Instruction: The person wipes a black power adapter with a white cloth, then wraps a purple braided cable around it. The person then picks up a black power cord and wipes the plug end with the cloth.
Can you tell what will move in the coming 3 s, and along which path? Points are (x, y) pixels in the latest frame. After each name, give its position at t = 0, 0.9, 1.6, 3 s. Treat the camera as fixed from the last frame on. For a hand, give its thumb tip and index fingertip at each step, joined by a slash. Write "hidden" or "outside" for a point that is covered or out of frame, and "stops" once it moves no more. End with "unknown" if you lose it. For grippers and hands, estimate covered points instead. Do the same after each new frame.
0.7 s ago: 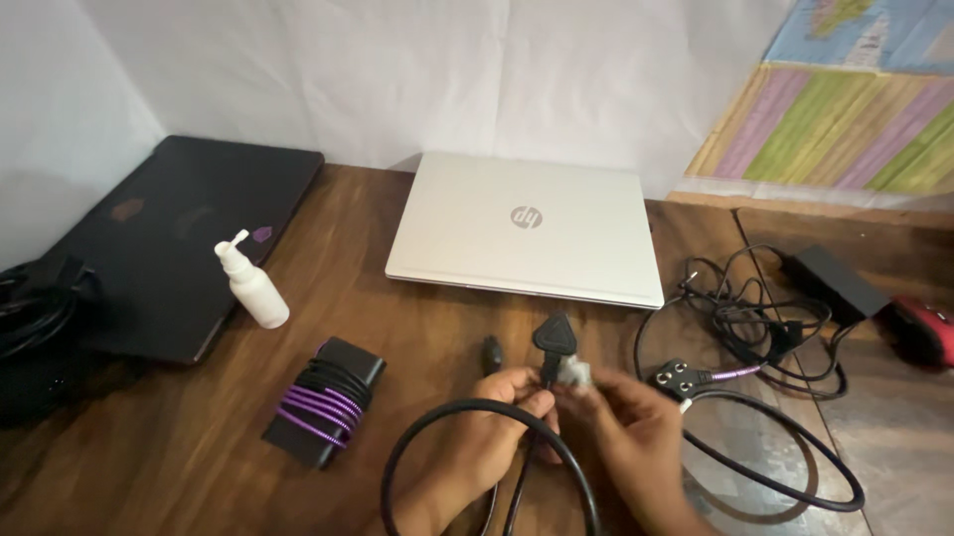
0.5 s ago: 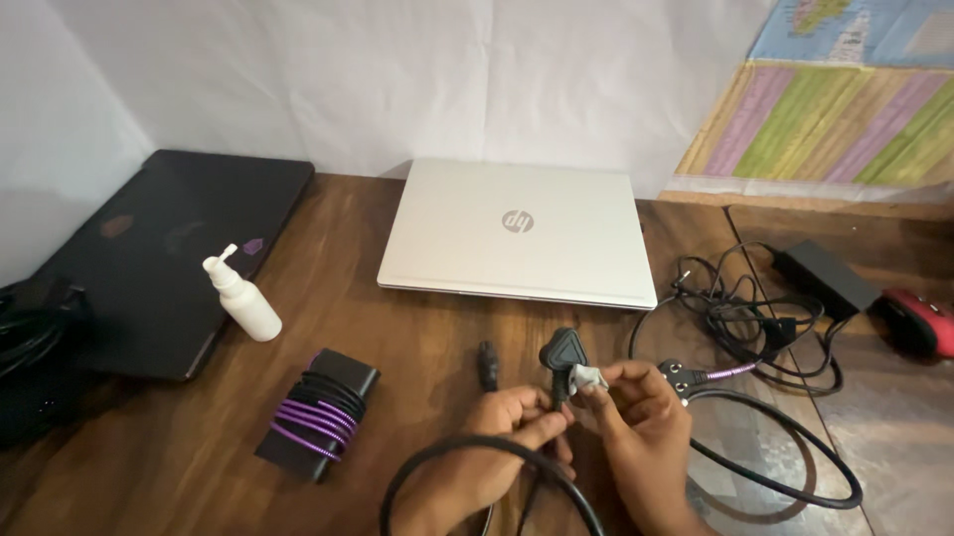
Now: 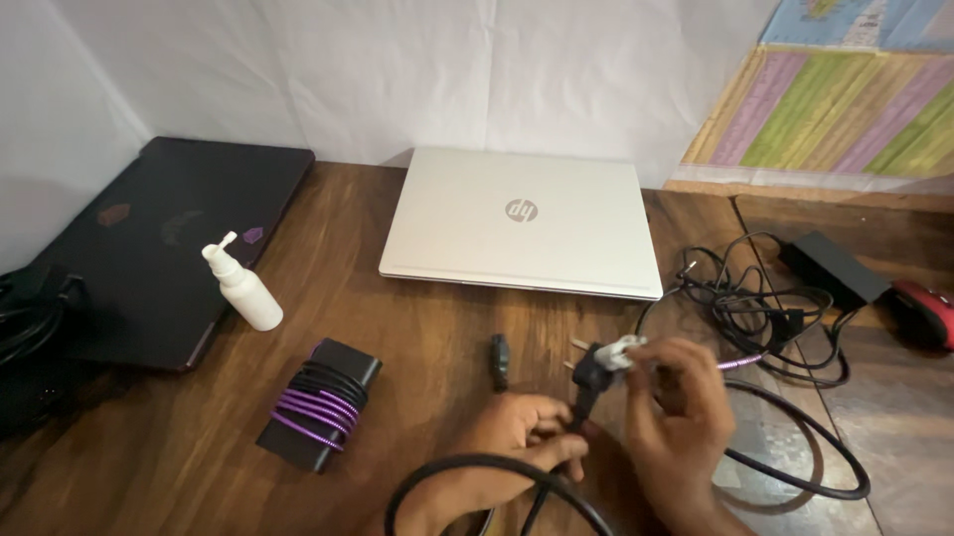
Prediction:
black power cord with three-pin plug: (592, 375) (594, 383) (590, 345) (549, 369)
small white cloth: (619, 353) (616, 361) (586, 357) (572, 365)
left hand: (581, 440)/(584, 444) (570, 446)/(573, 399) (551, 411)/(562, 363) (531, 407)/(551, 354)
right hand: (627, 367)/(634, 349) (632, 367)/(632, 353) (599, 381)/(598, 358) (589, 390)/(588, 363)

